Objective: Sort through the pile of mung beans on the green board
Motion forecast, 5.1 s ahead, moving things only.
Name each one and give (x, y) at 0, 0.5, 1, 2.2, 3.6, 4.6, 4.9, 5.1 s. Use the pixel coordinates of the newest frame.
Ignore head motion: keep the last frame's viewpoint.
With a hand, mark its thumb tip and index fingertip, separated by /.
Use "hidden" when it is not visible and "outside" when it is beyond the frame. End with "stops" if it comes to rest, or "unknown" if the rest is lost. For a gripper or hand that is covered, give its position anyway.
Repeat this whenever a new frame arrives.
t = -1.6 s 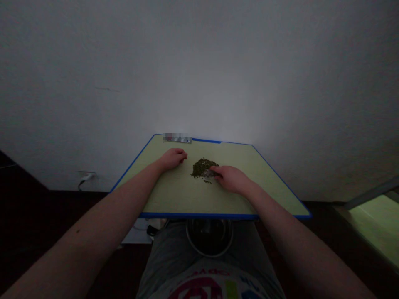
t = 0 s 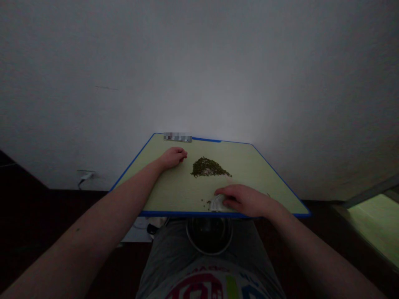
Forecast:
clear plastic scraper: (219, 203) (223, 203) (210, 194) (201, 195) (229, 189) (231, 180) (231, 176) (234, 179)
right hand: (226, 203)/(214, 195) (231, 203)/(220, 195) (220, 193)/(209, 189) (210, 193)/(199, 190) (236, 194)/(231, 184) (235, 182)/(234, 176) (234, 180)/(233, 174) (238, 183)/(237, 177)

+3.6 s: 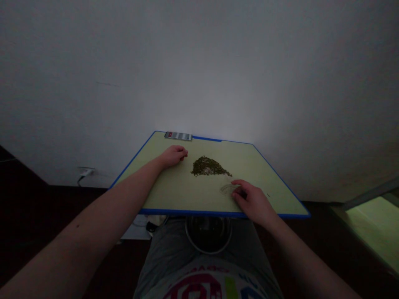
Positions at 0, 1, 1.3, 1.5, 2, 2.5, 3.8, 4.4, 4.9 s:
clear plastic scraper: (229, 189) (232, 179) (231, 176) (234, 179) (231, 175) (234, 176) (231, 176) stops
right hand: (236, 193)/(232, 184) (235, 181)/(234, 175) (234, 179)/(234, 173) (238, 183)/(238, 177) (234, 179)/(232, 173) (236, 180)/(235, 173) (234, 179)/(233, 173) stops

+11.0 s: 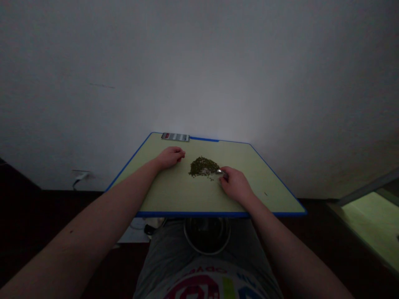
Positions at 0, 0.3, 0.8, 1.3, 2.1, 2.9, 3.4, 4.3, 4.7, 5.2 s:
clear plastic scraper: (219, 174) (219, 173) (217, 174) (206, 181) (212, 198) (218, 206) (222, 202) (218, 206) (220, 205) (220, 196)
left hand: (185, 154)/(182, 159) (185, 155)/(182, 159) (185, 154)/(183, 159) (185, 154)/(183, 159) (185, 154)/(183, 158) (185, 154)/(183, 158) (185, 153)/(183, 158) (176, 147)/(176, 150) (179, 148)/(177, 153) (179, 149)/(178, 154)
right hand: (222, 178)/(219, 171) (220, 176)/(217, 169) (219, 177)/(216, 169) (212, 181)/(205, 172) (218, 198)/(212, 189) (225, 208)/(218, 197) (229, 205)/(222, 194) (225, 210)/(217, 199) (229, 207)/(221, 196) (227, 199)/(221, 188)

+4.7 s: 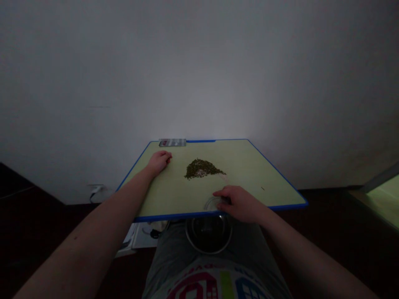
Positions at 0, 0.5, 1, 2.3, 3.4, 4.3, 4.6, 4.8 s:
clear plastic scraper: (213, 204) (213, 196) (204, 179) (188, 172) (194, 190) (208, 201) (210, 202) (213, 204)
right hand: (220, 206)/(214, 195) (219, 198)/(214, 188) (209, 180)/(207, 172) (195, 174)/(190, 168) (199, 188)/(190, 183) (214, 202)/(206, 193) (215, 202)/(208, 194) (218, 204)/(210, 195)

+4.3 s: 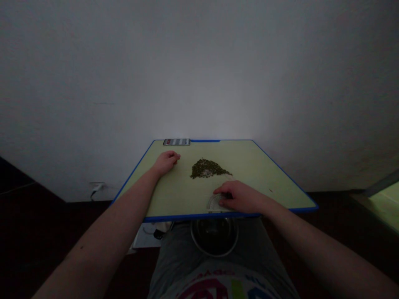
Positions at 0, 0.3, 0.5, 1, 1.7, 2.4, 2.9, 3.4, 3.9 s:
clear plastic scraper: (216, 203) (219, 203) (222, 205) (214, 201) (220, 191) (223, 178) (225, 173) (230, 174) (229, 176)
right hand: (222, 203)/(214, 194) (224, 204)/(216, 195) (227, 206)/(218, 196) (221, 202)/(213, 193) (228, 192)/(220, 185) (230, 181)/(225, 174) (232, 178)/(231, 173) (236, 178)/(233, 176) (234, 179)/(230, 176)

